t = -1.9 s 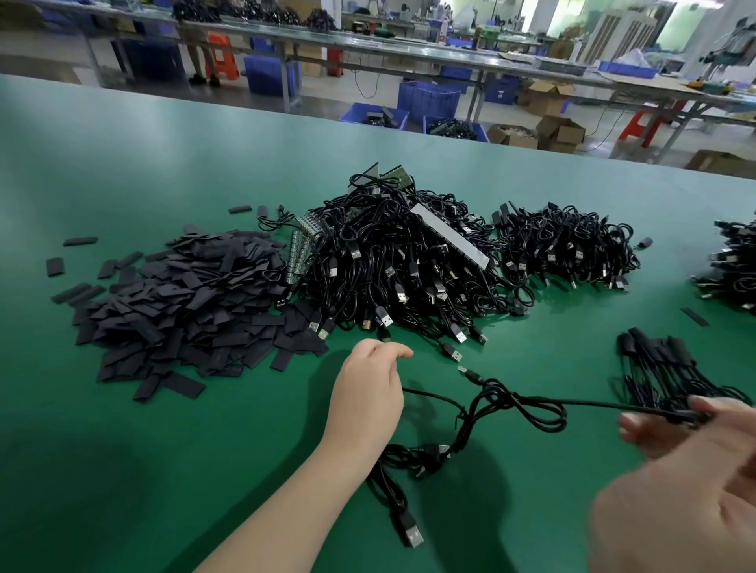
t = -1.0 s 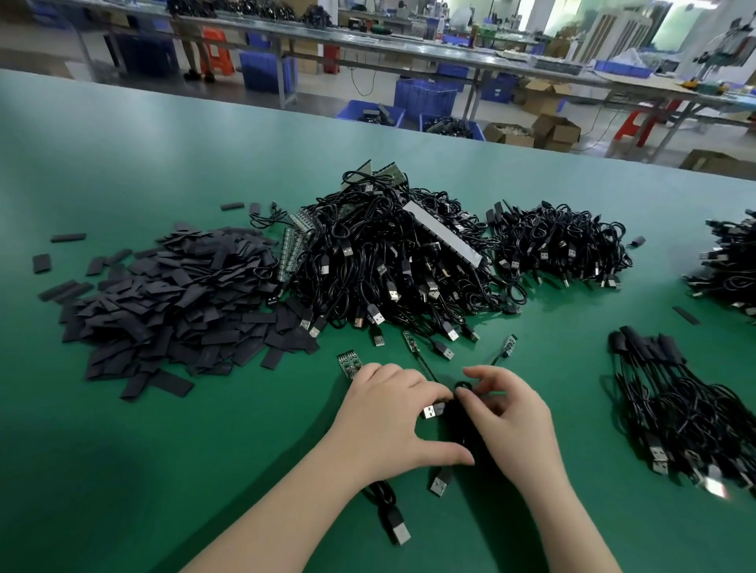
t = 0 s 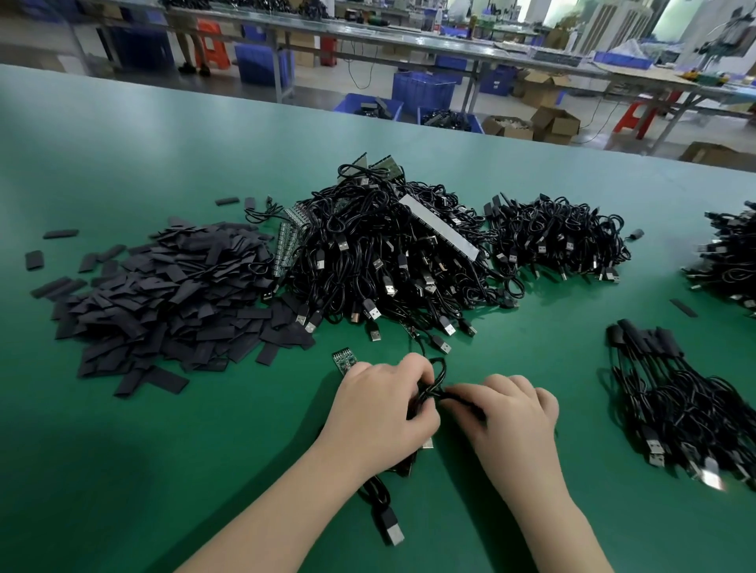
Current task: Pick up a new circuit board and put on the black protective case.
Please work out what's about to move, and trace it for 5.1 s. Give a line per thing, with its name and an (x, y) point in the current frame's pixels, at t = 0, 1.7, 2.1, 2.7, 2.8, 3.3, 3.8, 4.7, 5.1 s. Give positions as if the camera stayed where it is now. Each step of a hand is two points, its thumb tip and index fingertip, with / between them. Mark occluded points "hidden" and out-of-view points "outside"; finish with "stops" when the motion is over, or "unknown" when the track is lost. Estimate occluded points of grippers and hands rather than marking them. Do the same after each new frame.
black USB cable with circuit board: (430, 385) (275, 401) stops
black USB cable with circuit board: (413, 443) (431, 413) stops
pair of black USB cables with joined circuit boards: (374, 489) (363, 463) stops
flat black protective sleeve: hidden hidden hidden (394, 340) (399, 349) (408, 352) (407, 358) (459, 339) (440, 348)

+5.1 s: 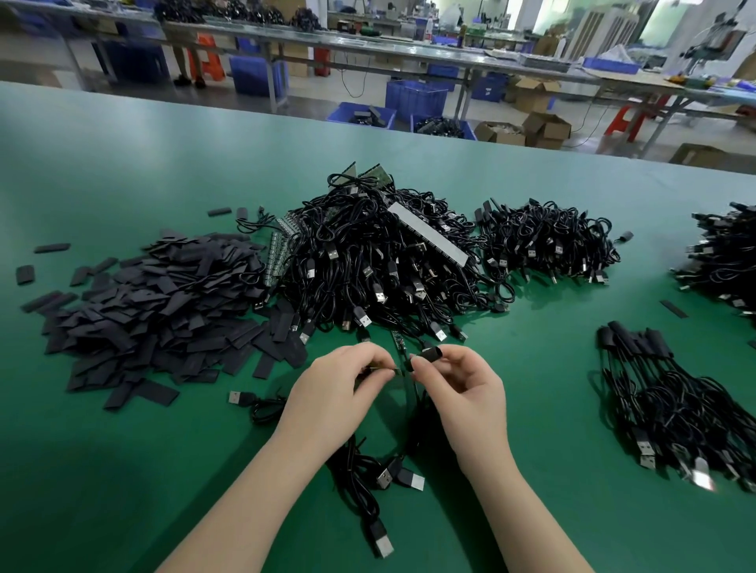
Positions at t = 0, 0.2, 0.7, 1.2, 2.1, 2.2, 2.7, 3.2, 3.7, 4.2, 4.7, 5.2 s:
black USB cable with circuit board: (272, 410) (277, 408) (277, 406) (278, 407) (276, 407) (276, 408) (282, 402) (287, 399) stops
left hand: (390, 370)/(394, 368) (398, 374)/(403, 363) (392, 367)/(401, 347) (396, 371)/(404, 344) (395, 372)/(397, 354) (395, 372)/(396, 355) (408, 377)/(400, 355) (399, 373)/(408, 362) (400, 373)/(405, 353) (399, 367)/(404, 353) stops
right hand: (414, 362)/(424, 356) (412, 363)/(421, 357) (416, 362)/(426, 354) (421, 358)/(431, 352) (413, 365)/(422, 354) (414, 365)/(423, 353) (409, 365)/(417, 354) (411, 362)/(419, 344) (414, 358)/(422, 341) (411, 360)/(418, 345) (409, 364)/(417, 349) (403, 367)/(411, 344)

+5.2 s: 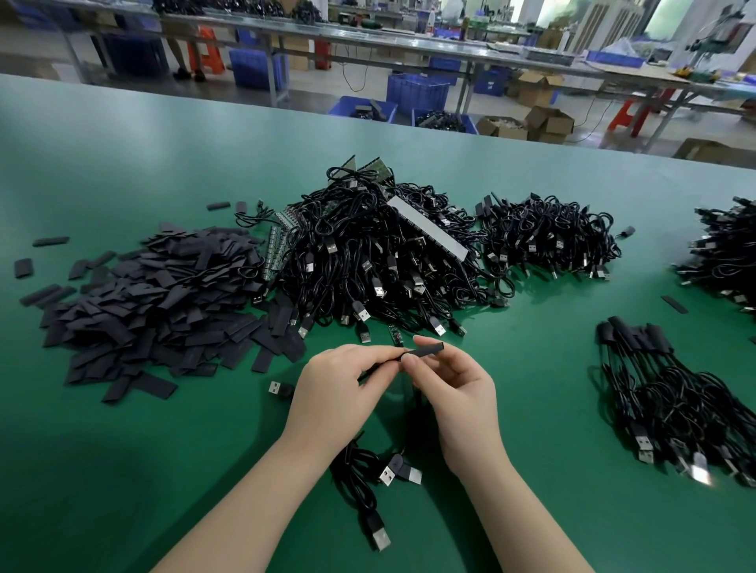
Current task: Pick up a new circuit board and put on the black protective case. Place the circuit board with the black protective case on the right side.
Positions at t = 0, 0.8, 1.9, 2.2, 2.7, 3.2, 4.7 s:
black USB cable with circuit board: (287, 391) (286, 392) (285, 393) (285, 392) (288, 394) (290, 392) (551, 367)
flat black protective sleeve: (425, 351) (423, 351) (412, 345) (413, 350) (416, 351) (419, 350) (552, 342)
left hand: (393, 362)/(405, 345) (393, 364)/(404, 347) (395, 369)/(400, 346) (394, 372)/(401, 352) (396, 368)/(403, 348) (400, 369)/(407, 343) (372, 344)/(385, 327)
right hand: (400, 361)/(409, 339) (399, 365)/(408, 350) (413, 357)/(421, 327) (407, 358)/(415, 325) (403, 365)/(420, 318) (409, 356)/(418, 330) (558, 393)/(544, 342)

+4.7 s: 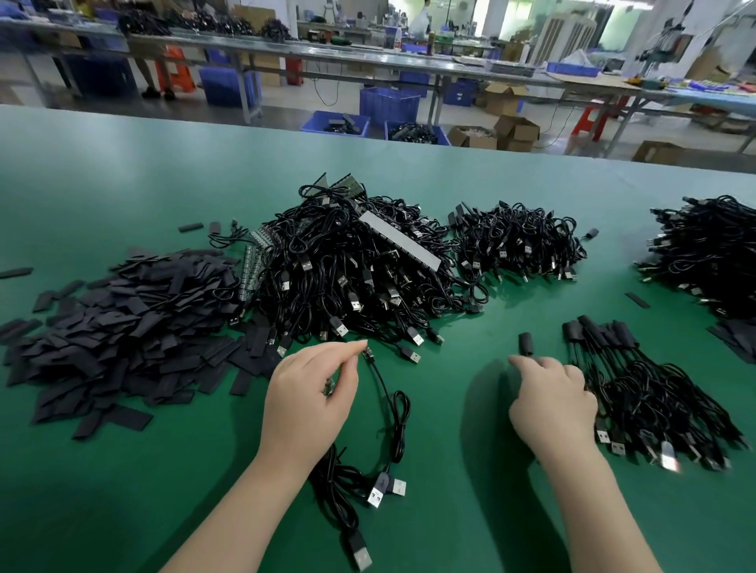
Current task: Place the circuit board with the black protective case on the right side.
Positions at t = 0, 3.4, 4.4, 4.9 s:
black USB cable with circuit board: (398, 423) (261, 451) (254, 447) (251, 450)
flat black protective sleeve: (526, 344) (566, 335) stops
flat black protective sleeve: hidden (413, 321) (403, 367) (399, 367)
left hand: (350, 359)/(363, 341) (377, 371)/(374, 357) (388, 391)/(384, 362) (383, 383)/(389, 367)
right hand: (533, 393)/(518, 345) (406, 321)/(411, 308) (397, 367)/(401, 353) (384, 377)/(385, 359)

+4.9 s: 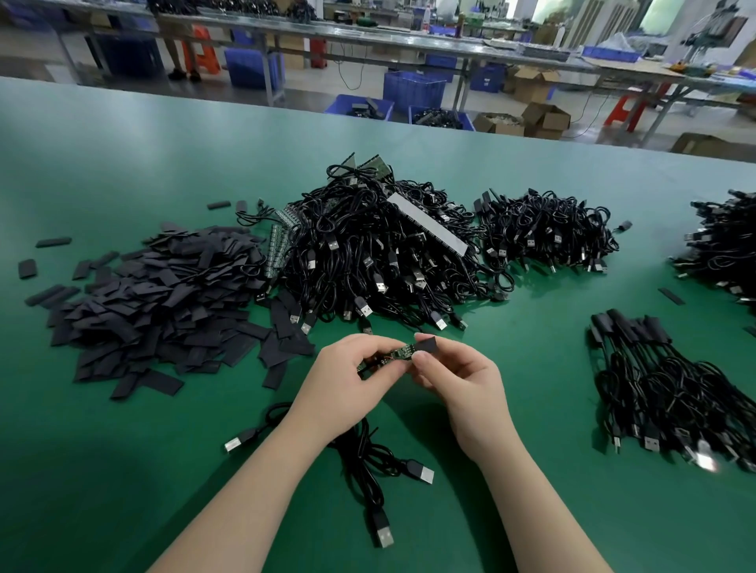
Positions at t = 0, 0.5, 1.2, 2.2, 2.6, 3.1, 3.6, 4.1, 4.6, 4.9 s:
flat black protective sleeve: (424, 347) (435, 345) (435, 345) (441, 343) (433, 347) (426, 348) (432, 344) (429, 345) stops
left hand: (408, 362)/(414, 347) (403, 356)/(408, 342) (409, 365)/(408, 351) (403, 365)/(404, 344) (405, 363)/(411, 344) (409, 368)/(410, 324) (405, 365)/(415, 344) (399, 362)/(403, 346) stops
right hand: (409, 356)/(411, 339) (429, 347)/(428, 347) (427, 348)/(432, 347) (434, 344)/(440, 344) (426, 348)/(436, 352) (417, 353)/(423, 339) (417, 352)/(425, 340) (412, 354)/(417, 344) (410, 352)/(405, 350) (405, 355)/(404, 361)

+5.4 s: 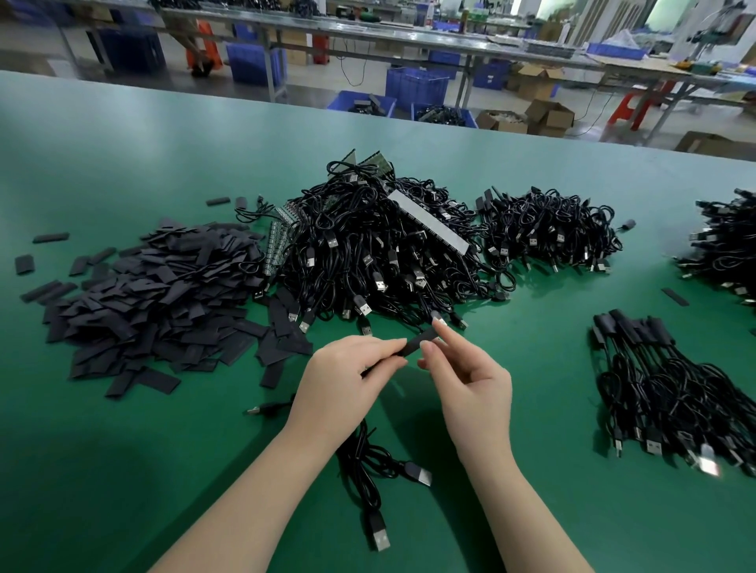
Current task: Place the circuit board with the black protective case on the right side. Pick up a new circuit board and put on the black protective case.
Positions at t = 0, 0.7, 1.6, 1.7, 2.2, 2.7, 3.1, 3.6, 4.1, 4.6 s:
black USB cable with circuit board: (285, 408) (370, 376) (515, 339) (526, 341) (599, 376) (599, 373) (601, 385) stops
pair of black USB cables with joined circuit boards: (361, 458) (361, 458) (361, 458) (361, 458) (361, 458) (361, 458) (361, 458) (354, 440) (365, 445) (361, 444)
flat black protective sleeve: (419, 340) (439, 342) (531, 245) (520, 279) (601, 331) (593, 322) stops
left hand: (399, 360)/(404, 337) (410, 372)/(408, 335) (384, 346)/(393, 307) (386, 349)/(401, 315) (377, 349)/(389, 311) (349, 331)/(354, 292) (336, 338)/(352, 322) (357, 348)/(359, 334) (371, 353)/(374, 343) (395, 359)/(397, 339)
right hand: (423, 346)/(435, 317) (414, 346)/(412, 360) (520, 304)/(507, 301) (531, 328)/(535, 311) (612, 394)/(602, 343) (575, 368)/(610, 344) (383, 376)/(363, 331) (370, 384)/(377, 343) (380, 375)/(377, 350) (398, 353)/(397, 348)

